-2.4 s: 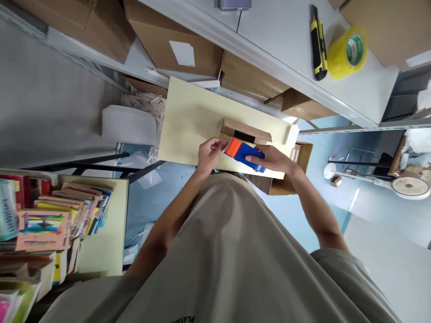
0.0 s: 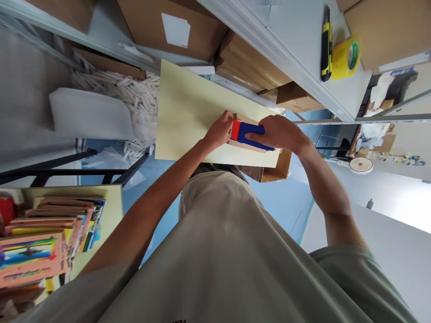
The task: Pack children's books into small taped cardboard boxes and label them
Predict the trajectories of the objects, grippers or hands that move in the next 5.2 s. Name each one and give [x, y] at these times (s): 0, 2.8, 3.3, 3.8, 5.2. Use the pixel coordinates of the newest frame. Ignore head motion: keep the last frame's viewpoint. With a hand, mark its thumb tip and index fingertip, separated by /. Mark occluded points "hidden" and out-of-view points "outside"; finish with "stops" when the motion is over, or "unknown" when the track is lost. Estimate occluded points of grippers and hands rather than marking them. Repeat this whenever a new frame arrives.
orange and blue tape dispenser: [251, 135] [283, 142] [268, 155] [253, 168] [257, 175]
left hand: [237, 127]/[237, 118] [238, 140]/[228, 134] [225, 142]/[209, 134] [251, 172]/[249, 164] [253, 180]/[250, 175]
right hand: [242, 137]/[257, 137] [287, 145]/[274, 146] unknown

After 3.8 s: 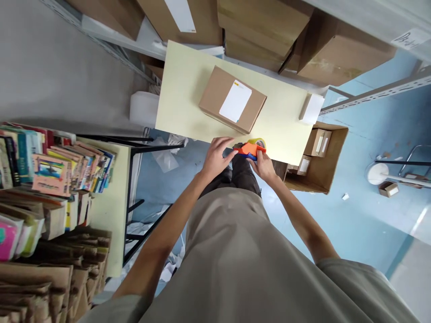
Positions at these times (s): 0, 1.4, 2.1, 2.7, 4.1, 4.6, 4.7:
orange and blue tape dispenser: [250, 150] [252, 160] [261, 164] [266, 145] [250, 140] [282, 122] [272, 114]
left hand: [237, 149]/[237, 139] [239, 161]/[239, 155] [244, 153]/[243, 154] [235, 130]/[235, 131] [242, 111]/[232, 114] unknown
right hand: [246, 156]/[251, 149] [248, 170]/[252, 159] [264, 173]/[270, 163] [266, 150]/[273, 144] [248, 148]/[247, 144] [278, 130]/[280, 127] [270, 121]/[271, 116]

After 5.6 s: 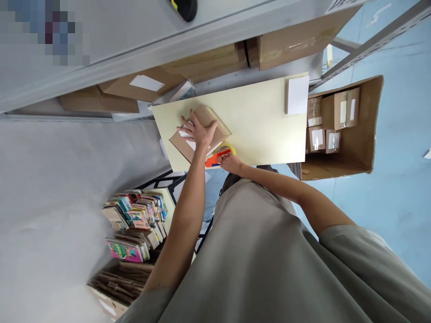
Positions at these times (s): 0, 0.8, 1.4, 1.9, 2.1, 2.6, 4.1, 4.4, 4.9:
small brown cardboard box: [199, 135] [197, 138] [201, 139] [202, 140] [196, 144] [151, 178] [205, 141] stops
orange and blue tape dispenser: [220, 157] [241, 137] [250, 134] [257, 124] [245, 123] outside outside stops
left hand: [215, 124]/[191, 112] [219, 138]/[205, 115] [224, 143]/[216, 120] [226, 142]/[217, 119] [215, 135]/[214, 122] [42, 73]/[64, 60] [228, 156]/[223, 138] [230, 154]/[223, 138] [217, 158]/[193, 144]
right hand: [224, 160]/[221, 159] [243, 145]/[242, 137] [250, 143]/[251, 131] [249, 131]/[254, 129] [245, 128]/[255, 130] [97, 46]/[101, 7] [240, 158]/[237, 150] [239, 155]/[237, 153] [238, 154]/[239, 141]

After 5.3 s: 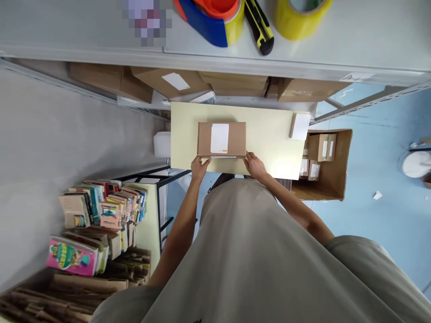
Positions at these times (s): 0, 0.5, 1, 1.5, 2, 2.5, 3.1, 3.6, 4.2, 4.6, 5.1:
small brown cardboard box: [222, 140] [240, 141] [241, 145] [243, 138] stops
white adhesive label: hidden hidden hidden hidden hidden hidden [298, 125] [296, 126] [305, 117] [305, 114] [305, 113]
right hand: [245, 158]/[244, 151] [266, 136]/[262, 145] [260, 140]/[263, 144] [264, 149]/[262, 152] [278, 153]/[277, 145] [287, 133]/[295, 111] [299, 118]/[297, 111] [291, 139]/[291, 122] [312, 98]/[308, 102] [312, 94]/[307, 97] [311, 94]/[305, 98]

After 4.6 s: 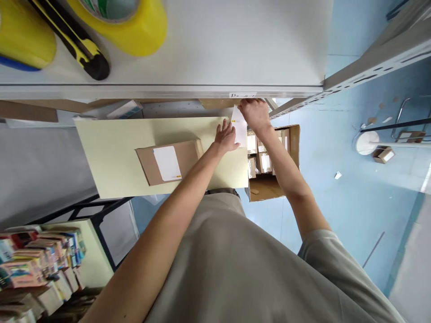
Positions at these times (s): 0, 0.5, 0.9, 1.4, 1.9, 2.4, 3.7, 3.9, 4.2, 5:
white adhesive label: [239, 124] [239, 122] [239, 120] [262, 115] [207, 159] [164, 180] [80, 221] [94, 215] [96, 208] [144, 185]
white label backing paper: hidden hidden hidden hidden [204, 162] [148, 193] outside outside outside hidden
left hand: [242, 146]/[234, 127] [242, 141]/[234, 123] [245, 143]/[236, 125] [246, 145]/[239, 124] [189, 185]/[191, 181] [144, 206]/[149, 205] unknown
right hand: [238, 102]/[239, 104] [238, 103]/[237, 105] [239, 99]/[238, 103] [264, 118]/[259, 116] [222, 147]/[227, 149] [176, 166]/[187, 163] [63, 232]/[99, 223] [88, 223]/[112, 219] [96, 219]/[108, 218] [149, 191]/[165, 188]

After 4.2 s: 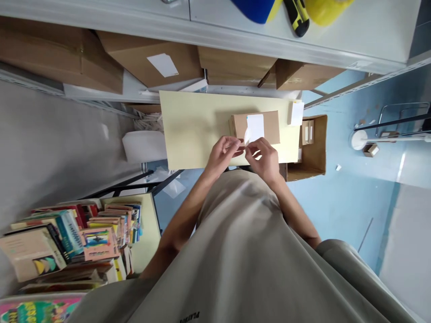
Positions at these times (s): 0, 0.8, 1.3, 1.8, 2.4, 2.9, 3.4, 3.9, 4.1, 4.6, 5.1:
white adhesive label: [246, 138] [265, 130] [264, 141] [258, 126] [253, 128] stops
left hand: [242, 140]/[237, 144] [262, 134]/[254, 137] [263, 139]/[255, 142] [250, 127]/[248, 131] [246, 131]/[246, 134] stops
right hand: [245, 148]/[246, 151] [273, 132]/[268, 139] [274, 146]/[270, 151] [262, 123]/[267, 128] [259, 126]/[260, 129] [257, 126]/[258, 129] [256, 126]/[258, 129] [257, 127]/[257, 129] [258, 128]/[257, 130] [259, 128]/[259, 130] [258, 134]/[257, 137]

